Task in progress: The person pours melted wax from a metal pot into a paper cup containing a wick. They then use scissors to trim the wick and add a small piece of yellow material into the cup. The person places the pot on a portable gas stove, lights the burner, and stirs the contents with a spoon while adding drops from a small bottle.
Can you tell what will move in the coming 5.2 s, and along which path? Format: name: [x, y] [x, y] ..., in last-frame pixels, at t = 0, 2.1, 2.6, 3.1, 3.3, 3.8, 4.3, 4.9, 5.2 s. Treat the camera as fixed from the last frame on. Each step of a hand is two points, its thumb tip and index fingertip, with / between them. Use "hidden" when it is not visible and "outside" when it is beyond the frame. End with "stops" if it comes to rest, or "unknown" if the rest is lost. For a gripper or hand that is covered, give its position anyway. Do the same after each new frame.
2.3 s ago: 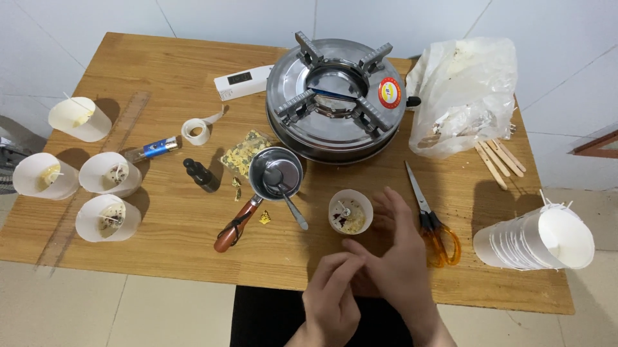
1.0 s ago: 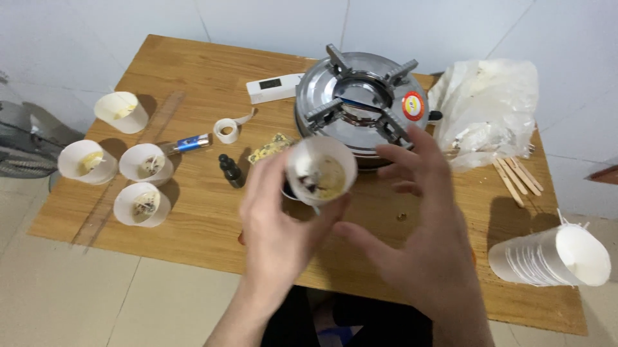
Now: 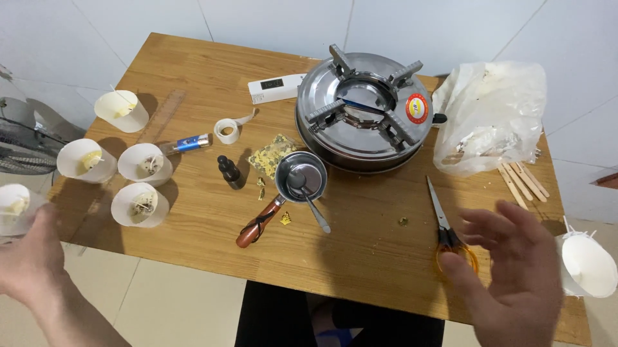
white paper cup with wax and wick: [19, 210] hidden hidden [105, 200] [105, 200] [105, 200] hidden hidden hidden
small metal pot with wooden handle: [297, 182] [297, 182] [297, 182] [297, 182] [297, 180] [302, 184] [393, 126] [442, 81] [448, 95]
metal spoon: [310, 203] [310, 203] [310, 203] [310, 203] [316, 196] [355, 196] [591, 124] [516, 83] [514, 96]
right hand: [444, 257]/[500, 206] [327, 273]/[331, 257] [280, 265]/[289, 249] [308, 241]/[334, 212] [306, 220]/[318, 197] [396, 202]/[377, 194] outside [542, 76]/[531, 75] [536, 84]/[545, 105]

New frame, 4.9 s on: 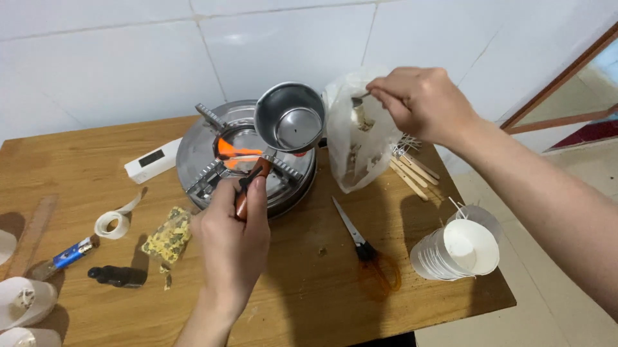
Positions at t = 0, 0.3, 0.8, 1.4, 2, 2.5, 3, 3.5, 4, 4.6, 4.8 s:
small metal pot with wooden handle: [288, 122] [299, 134] [305, 142] [305, 144] [308, 145] [308, 146] [305, 146] [302, 147] [301, 152] [322, 163] [326, 164]
metal spoon: [361, 100] [367, 110] [383, 109] [376, 145] [382, 141] [389, 130] [379, 138] [373, 137] [406, 128] [331, 138] [335, 137]
left hand: [253, 183]/[251, 205] [267, 195]/[264, 205] [274, 203]/[272, 206] [274, 203]/[272, 206] [277, 203]/[274, 207] [278, 204]/[275, 208] [276, 203]/[274, 205] [275, 201]/[273, 207] [275, 201]/[270, 213] [289, 210]/[284, 209] [291, 212]/[286, 208]
right hand: [374, 91]/[367, 92] [377, 97]/[390, 112] [396, 103]/[387, 102] [403, 138]/[388, 147] [398, 131]/[395, 134] [414, 104]/[408, 115] [397, 121]/[392, 131] [400, 123]/[392, 127] [446, 109]/[438, 112] [392, 107]/[379, 120] [402, 114]/[391, 118]

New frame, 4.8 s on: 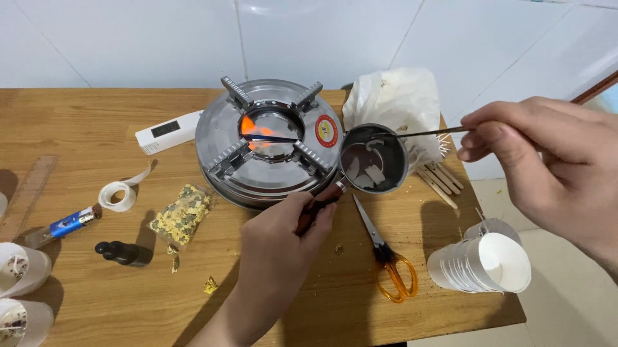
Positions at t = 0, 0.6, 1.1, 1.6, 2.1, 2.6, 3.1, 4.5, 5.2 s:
small metal pot with wooden handle: [371, 161] [369, 158] [342, 141] [290, 117] [276, 117] [286, 123] [245, 135] [105, 88] [265, 144]
metal spoon: [421, 134] [439, 158] [471, 105] [429, 146] [389, 186] [371, 201] [370, 214] stops
glass dropper with black cap: [106, 249] [106, 249] [106, 249] [106, 249] [106, 249] [106, 249] [106, 249] [209, 189] [295, 76]
left hand: [328, 207]/[322, 203] [325, 207]/[316, 211] [302, 195]/[290, 200] [256, 174]/[253, 180] [247, 174]/[245, 182] [258, 176]/[254, 192] [213, 198]/[210, 210] [55, 150]/[40, 205] [220, 187]/[196, 222]
right hand: [485, 118]/[466, 121] [524, 139]/[498, 139] [564, 81]/[539, 88] unknown

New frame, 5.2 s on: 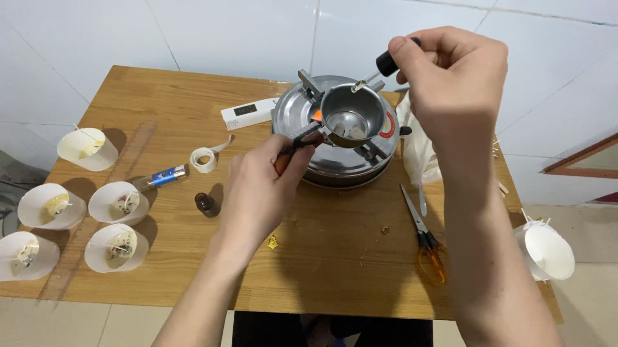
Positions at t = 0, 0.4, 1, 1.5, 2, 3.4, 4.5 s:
small metal pot with wooden handle: [350, 118] [350, 116] [351, 115] [350, 115] [350, 115] [277, 74] [241, 73]
glass dropper with black cap: [386, 64] [401, 50] [408, 44] [412, 41] [413, 41] [354, 110] [200, 194]
left hand: [308, 149]/[285, 175] [311, 145]/[296, 170] [311, 146]/[297, 170] [310, 146]/[296, 169] [310, 146]/[297, 168] [234, 103]/[213, 141] [198, 109]/[167, 151]
right hand: [396, 39]/[394, 55] [412, 24]/[407, 44] [421, 16]/[417, 41] [427, 12]/[422, 38] [428, 11]/[424, 39] [370, 88]/[376, 108] [201, 203]/[204, 198]

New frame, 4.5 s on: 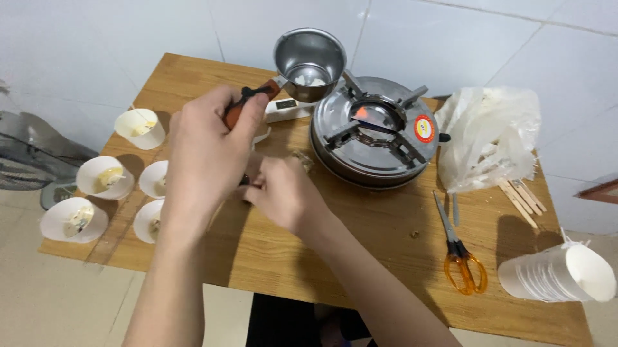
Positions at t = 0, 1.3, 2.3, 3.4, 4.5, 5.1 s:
small metal pot with wooden handle: [307, 67] [391, 63] [384, 87] [397, 78] [382, 70] [386, 76]
metal spoon: [455, 205] [524, 149] [400, 73] [429, 54] [428, 64] [423, 73]
left hand: [262, 98]/[231, 135] [350, 100]/[341, 126] [350, 118]/[338, 135] [357, 116]/[351, 110] [342, 110]/[332, 106] [350, 117]/[340, 111]
right hand: [247, 189]/[249, 184] [551, 148]/[545, 143] [426, 55]/[416, 67] [464, 30]/[444, 52] [469, 34]/[447, 57] [465, 40]/[441, 62]

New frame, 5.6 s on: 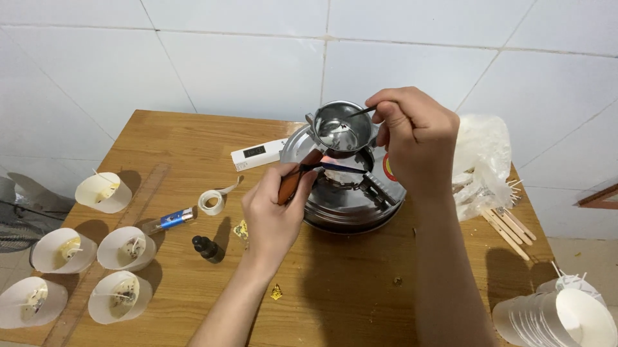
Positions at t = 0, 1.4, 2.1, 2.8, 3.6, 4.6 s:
metal spoon: [360, 113] [354, 115] [350, 116] [351, 115] [351, 121] [367, 132]
right hand: [382, 95]/[370, 109] [389, 91]/[372, 105] [380, 95]/[366, 110] [380, 96]/[369, 110] [374, 99]/[361, 117] [397, 96]/[381, 117]

